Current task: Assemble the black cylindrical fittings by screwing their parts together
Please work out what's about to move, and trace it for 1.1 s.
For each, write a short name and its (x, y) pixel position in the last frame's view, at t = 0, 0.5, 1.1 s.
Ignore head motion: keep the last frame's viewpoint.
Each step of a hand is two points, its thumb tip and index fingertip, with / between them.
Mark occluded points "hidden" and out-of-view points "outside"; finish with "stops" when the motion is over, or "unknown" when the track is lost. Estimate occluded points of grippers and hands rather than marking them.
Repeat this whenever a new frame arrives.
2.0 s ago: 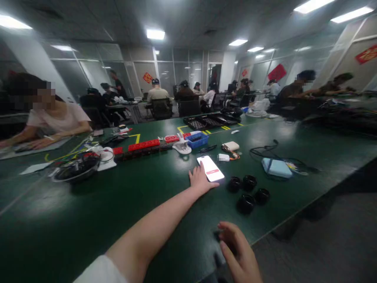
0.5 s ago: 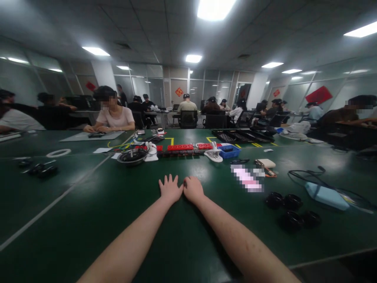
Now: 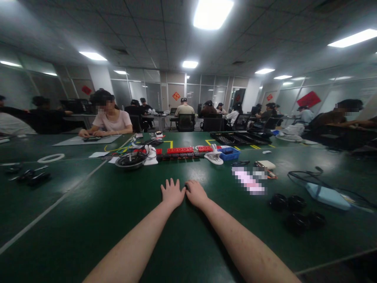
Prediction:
right hand: (187, 189)/(185, 183) (273, 185)/(274, 182) (276, 198)/(273, 195)

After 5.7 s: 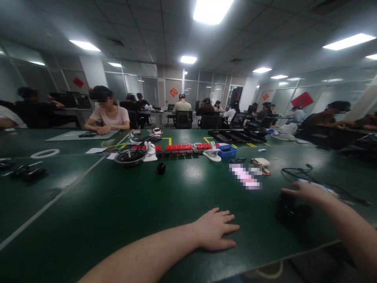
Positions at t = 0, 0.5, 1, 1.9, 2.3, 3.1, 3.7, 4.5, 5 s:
black cylindrical fitting: (288, 198) (286, 197) (263, 196) (210, 194) (192, 191) (194, 184) (180, 168) stops
right hand: (285, 182)/(290, 186) (284, 193)/(283, 191) unknown

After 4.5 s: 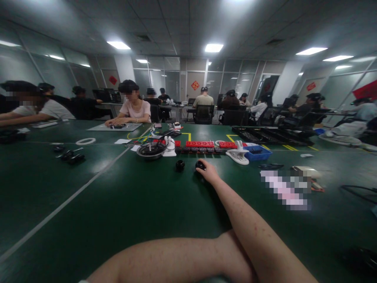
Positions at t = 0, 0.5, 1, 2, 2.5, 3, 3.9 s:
black cylindrical fitting: (361, 259) (361, 259) (361, 259) (361, 259) (361, 259) (327, 249) (239, 218)
left hand: outside/(268, 276) outside/(269, 280) outside/(269, 282) outside/(276, 258) outside/(280, 256) outside/(280, 257) outside/(290, 277)
right hand: (197, 169)/(198, 160) (197, 169)/(204, 156) (204, 162)/(209, 155) (244, 219)/(240, 207) (372, 254)/(363, 249) (317, 255)/(313, 242) (237, 222)/(236, 210)

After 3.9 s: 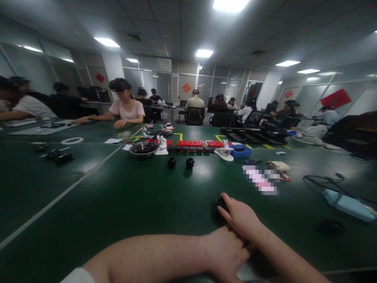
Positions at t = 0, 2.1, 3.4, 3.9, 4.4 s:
black cylindrical fitting: (223, 204) (167, 171) stops
right hand: (220, 206)/(220, 198) (163, 176)/(167, 169) (165, 177)/(169, 167) (166, 182)/(174, 164) (179, 176)/(179, 172)

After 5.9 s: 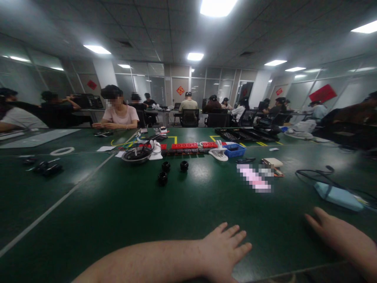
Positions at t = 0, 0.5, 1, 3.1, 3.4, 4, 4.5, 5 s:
black cylindrical fitting: (163, 178) (163, 178) (163, 178) (163, 178) (163, 178) (162, 177) (167, 171) (168, 171)
black cylindrical fitting: (315, 219) (264, 217) (217, 208) (181, 171) stops
right hand: (306, 216)/(312, 220) (257, 216)/(261, 218) (213, 209)/(215, 207) (178, 173)/(180, 163) (186, 168)/(190, 159) (180, 178)/(188, 161) (180, 180)/(186, 165) (181, 180)/(188, 164)

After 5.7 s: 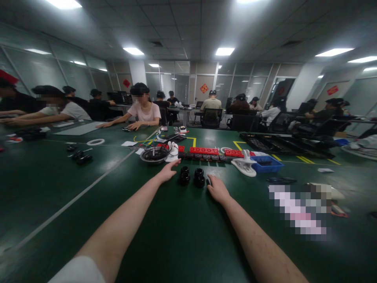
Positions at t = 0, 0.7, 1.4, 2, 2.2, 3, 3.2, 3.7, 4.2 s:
black cylindrical fitting: (185, 171) (184, 170) (165, 174) (149, 208) (152, 223) (196, 256) (197, 239) (201, 220) (202, 219)
left hand: (176, 172)/(180, 159) (180, 175)/(190, 168) (165, 181)/(170, 170) (147, 216)/(156, 197) (150, 234)/(161, 210) (195, 281)/(206, 242) (200, 259)/(206, 229) (203, 233)/(203, 205) (205, 234)/(199, 217)
right hand: (209, 185)/(208, 175) (206, 184)/(207, 176) (205, 185)/(206, 178) (206, 184)/(207, 178) (207, 183)/(207, 180) (210, 191)/(209, 184) (208, 203)/(206, 196) (195, 225)/(202, 195) (196, 220)/(205, 196)

